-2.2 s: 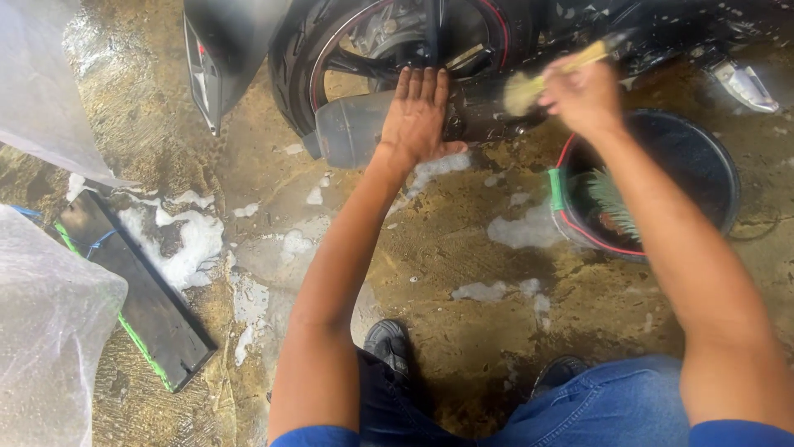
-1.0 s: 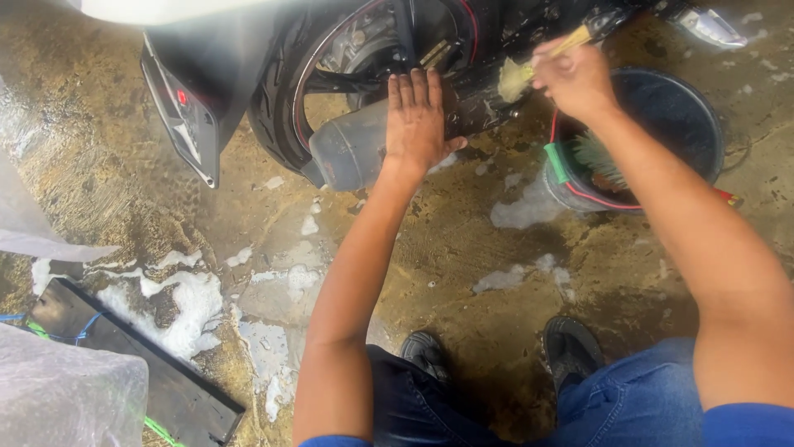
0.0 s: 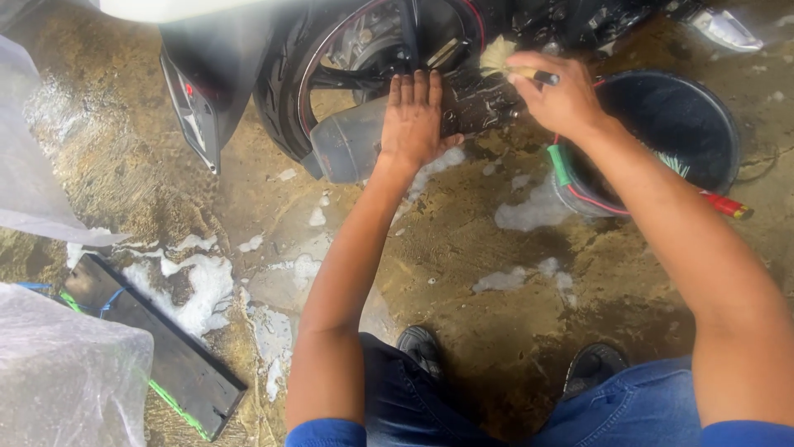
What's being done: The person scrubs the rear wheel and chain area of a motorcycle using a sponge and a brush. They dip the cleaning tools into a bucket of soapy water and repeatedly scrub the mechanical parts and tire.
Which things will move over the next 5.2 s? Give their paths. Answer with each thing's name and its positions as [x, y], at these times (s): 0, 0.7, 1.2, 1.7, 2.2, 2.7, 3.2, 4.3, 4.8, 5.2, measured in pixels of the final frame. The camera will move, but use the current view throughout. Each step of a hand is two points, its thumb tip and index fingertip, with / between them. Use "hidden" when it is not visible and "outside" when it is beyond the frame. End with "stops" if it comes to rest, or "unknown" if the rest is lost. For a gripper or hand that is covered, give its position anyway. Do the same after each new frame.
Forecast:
wooden-handled paintbrush: [519, 67] [497, 83] [493, 111] [510, 91] [544, 69] [507, 97] [535, 64] [531, 73] [506, 90] [503, 147]
left hand: [460, 137]/[427, 69] [463, 136]/[433, 68] [464, 137]/[433, 65] [464, 140]/[434, 69] [466, 140]/[438, 68] [464, 147]/[438, 65] [462, 144]/[435, 65] [459, 146]/[437, 67] [458, 147]/[436, 68] [448, 143]/[444, 66]
right hand: [516, 75]/[510, 62] [484, 92]/[471, 81] [481, 117]/[473, 100] [493, 99]/[491, 85] [527, 76]/[513, 75] [492, 100]/[483, 92] [517, 72]/[510, 66] [512, 81]/[506, 69] [489, 93]/[479, 75] [485, 146]/[485, 134]

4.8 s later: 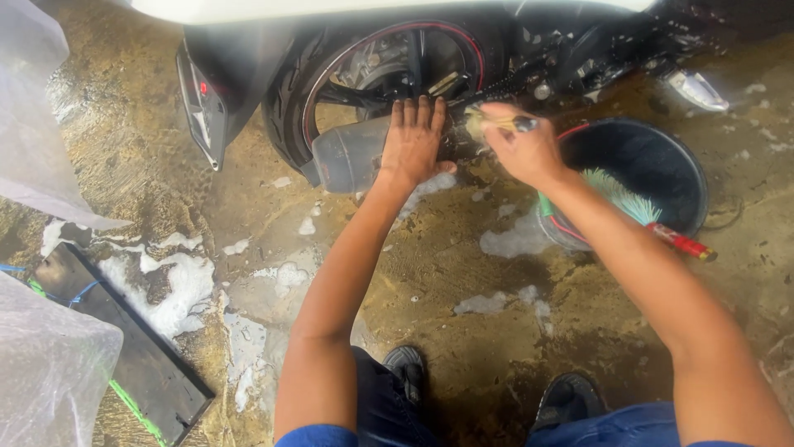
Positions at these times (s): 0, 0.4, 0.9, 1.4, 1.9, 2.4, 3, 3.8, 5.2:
wooden-handled paintbrush: [500, 123] [494, 175] [482, 167] [465, 175] [503, 159] [476, 178] [482, 186] [525, 175] [506, 185]
left hand: [451, 171]/[437, 97] [441, 167]/[445, 96] [436, 162]/[445, 108] [435, 170]/[453, 106] [436, 167]/[452, 113] [435, 166]/[451, 111] [440, 145]/[454, 109] stops
right hand: [484, 124]/[477, 107] [478, 172]/[478, 161] [474, 163]/[477, 152] [455, 170]/[456, 152] [494, 156]/[497, 138] [466, 167]/[469, 148] [472, 178]/[479, 161] [515, 167]/[520, 148] [491, 173]/[498, 153]

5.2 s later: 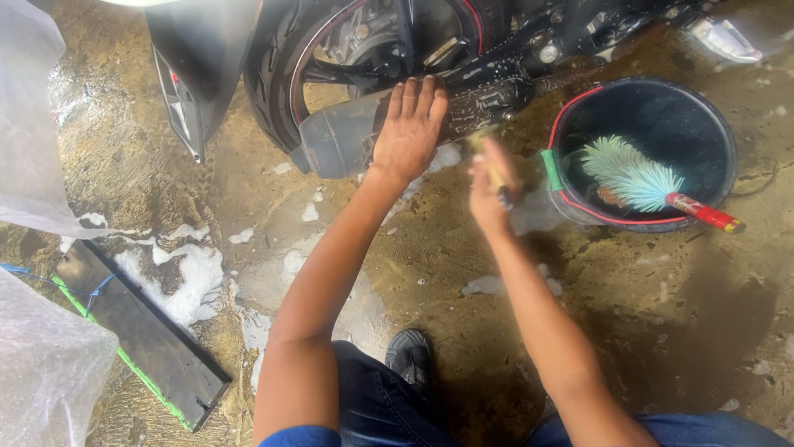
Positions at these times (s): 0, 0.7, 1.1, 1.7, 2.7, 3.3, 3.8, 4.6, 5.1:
wooden-handled paintbrush: [493, 169] [513, 103] [542, 76] [524, 67] [519, 69] [516, 74] [539, 69] [506, 84] [520, 73]
left hand: [424, 129]/[435, 87] [425, 126]/[431, 87] [428, 124]/[429, 84] [439, 143]/[430, 81] [449, 148]/[425, 85] stops
right hand: [477, 157]/[482, 134] [507, 104]/[520, 78] [529, 75]/[536, 66] [505, 78]/[502, 64] [505, 83]/[502, 76] [496, 87]/[494, 79] [529, 78]/[522, 66] [505, 81]/[498, 68] [527, 83]/[515, 70]

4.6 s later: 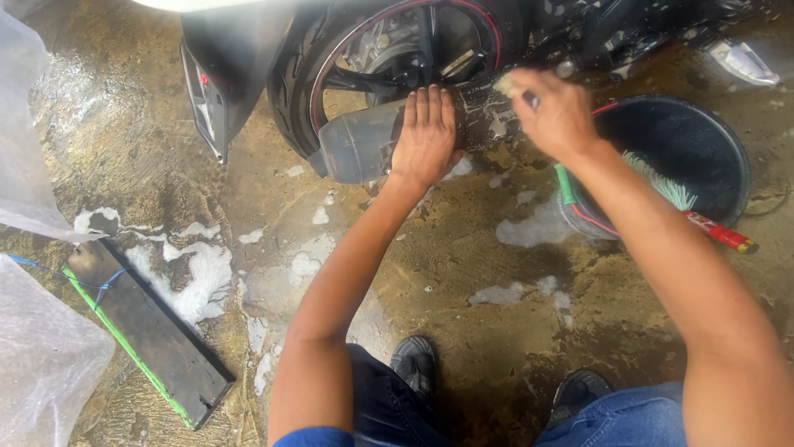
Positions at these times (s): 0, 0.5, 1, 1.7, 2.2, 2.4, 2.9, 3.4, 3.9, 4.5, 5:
wooden-handled paintbrush: [519, 92] [532, 83] [542, 75] [521, 75] [523, 87] [503, 109] [488, 87] [463, 82] [451, 79] [470, 85] [528, 78]
left hand: [460, 152]/[439, 89] [458, 151]/[437, 89] [452, 159]/[436, 86] [436, 159]/[412, 88] [430, 160]/[408, 91] [425, 160]/[401, 91] [426, 164]/[397, 94] [430, 156]/[392, 89] stops
right hand: [518, 89]/[511, 76] [539, 92]/[528, 79] [541, 82]/[532, 71] [509, 91]/[495, 87] [510, 96]/[501, 89] [488, 122]/[475, 107] [473, 102]/[462, 91] [453, 96]/[442, 89] [441, 99]/[432, 92] [458, 103]/[449, 94] [519, 88]/[499, 87]

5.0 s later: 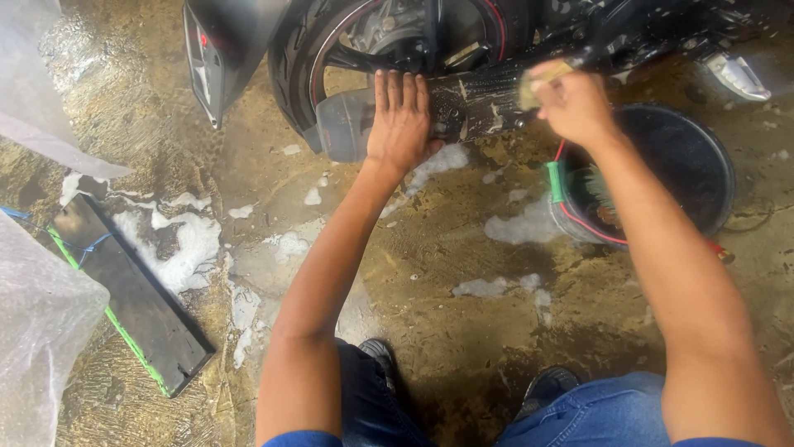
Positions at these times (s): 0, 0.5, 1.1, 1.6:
wooden-handled paintbrush: [551, 75] [576, 69] [564, 70] [522, 79]
right hand: [541, 84]/[522, 81] [565, 81]/[559, 68] [553, 81]/[546, 66] [506, 89]/[495, 81]

